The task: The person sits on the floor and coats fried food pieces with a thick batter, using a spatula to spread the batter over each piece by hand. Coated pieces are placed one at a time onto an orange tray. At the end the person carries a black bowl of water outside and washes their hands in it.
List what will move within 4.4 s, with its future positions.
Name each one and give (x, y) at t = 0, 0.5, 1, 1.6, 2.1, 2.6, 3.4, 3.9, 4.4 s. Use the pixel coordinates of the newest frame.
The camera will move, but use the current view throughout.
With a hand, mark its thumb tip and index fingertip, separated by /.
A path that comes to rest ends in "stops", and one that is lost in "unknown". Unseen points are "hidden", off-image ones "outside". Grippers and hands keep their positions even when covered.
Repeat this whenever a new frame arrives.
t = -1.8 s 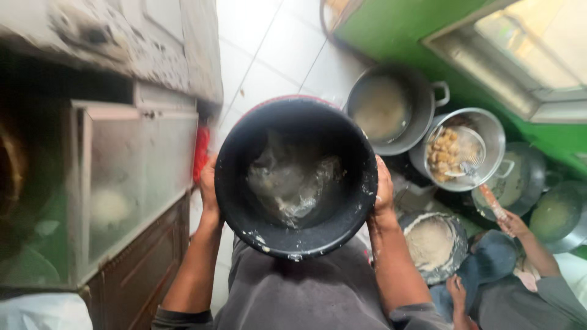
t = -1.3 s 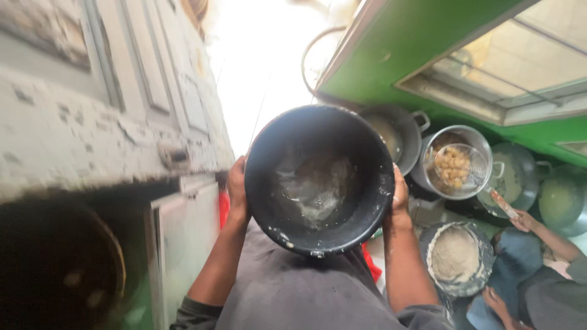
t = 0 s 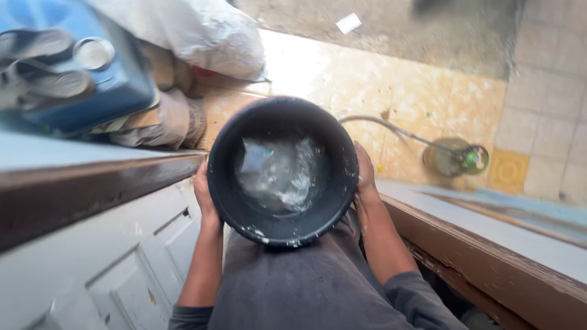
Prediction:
black plastic bowl: (283, 172) (338, 77) (417, 37) (485, 53) (573, 68) outside (545, 173) (533, 177) (515, 173)
left hand: (216, 164)/(224, 162) (283, 53)/(287, 54) outside (504, 5)/(504, 4) outside outside (557, 170)/(556, 166) (546, 178)/(543, 181) (566, 119)/(574, 107)
right hand: (347, 150)/(336, 147) (412, 78)/(400, 80) (470, 83)/(460, 77) (485, 118)/(488, 105) (564, 130)/(565, 121) outside (536, 195)/(540, 191) (531, 193)/(527, 198) (510, 185)/(512, 186)

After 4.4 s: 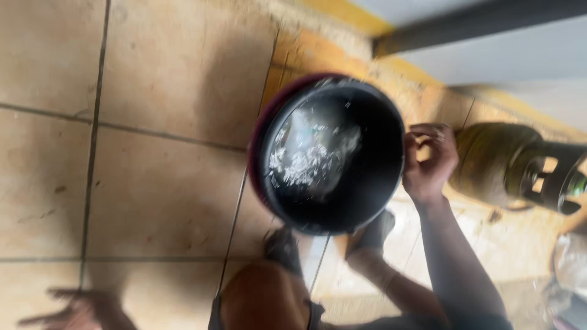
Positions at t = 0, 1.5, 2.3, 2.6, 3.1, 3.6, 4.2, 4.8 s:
black plastic bowl: (330, 156) (347, 157) (335, 164) (331, 161) (478, 283) (409, 262) (348, 225) (342, 245)
left hand: (50, 287)/(23, 323) (73, 276)/(32, 282) (289, 124)/(265, 102) (278, 123)/(271, 116) (427, 267)/(406, 228) (385, 234)/(371, 216) (309, 207)/(303, 186) (318, 216)/(340, 200)
right hand: (411, 136)/(412, 133) (323, 186)/(324, 185) (372, 183)/(403, 182) (373, 175)/(384, 169) (497, 297)/(512, 293) (434, 284)/(442, 283) (373, 237)/(384, 236) (333, 213)/(350, 196)

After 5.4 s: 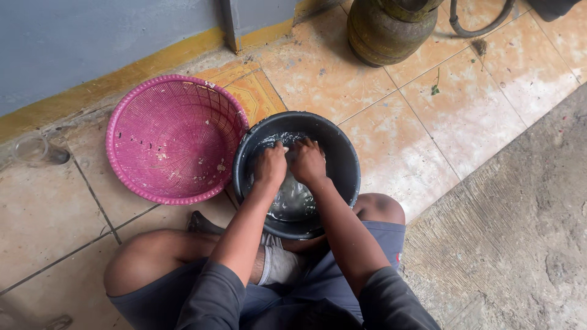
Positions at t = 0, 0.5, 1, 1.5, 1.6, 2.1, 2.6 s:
left hand: (287, 144)/(286, 145) (279, 135)/(302, 136) (284, 134)/(288, 148) (298, 144)/(302, 143) (299, 149)/(299, 147) (319, 153)/(301, 139) (281, 138)/(279, 146)
right hand: (289, 146)/(287, 134) (276, 143)/(273, 146) (280, 135)/(283, 140) (296, 142)/(282, 147) (296, 141)/(283, 149) (287, 117)/(278, 126) (283, 168)/(278, 167)

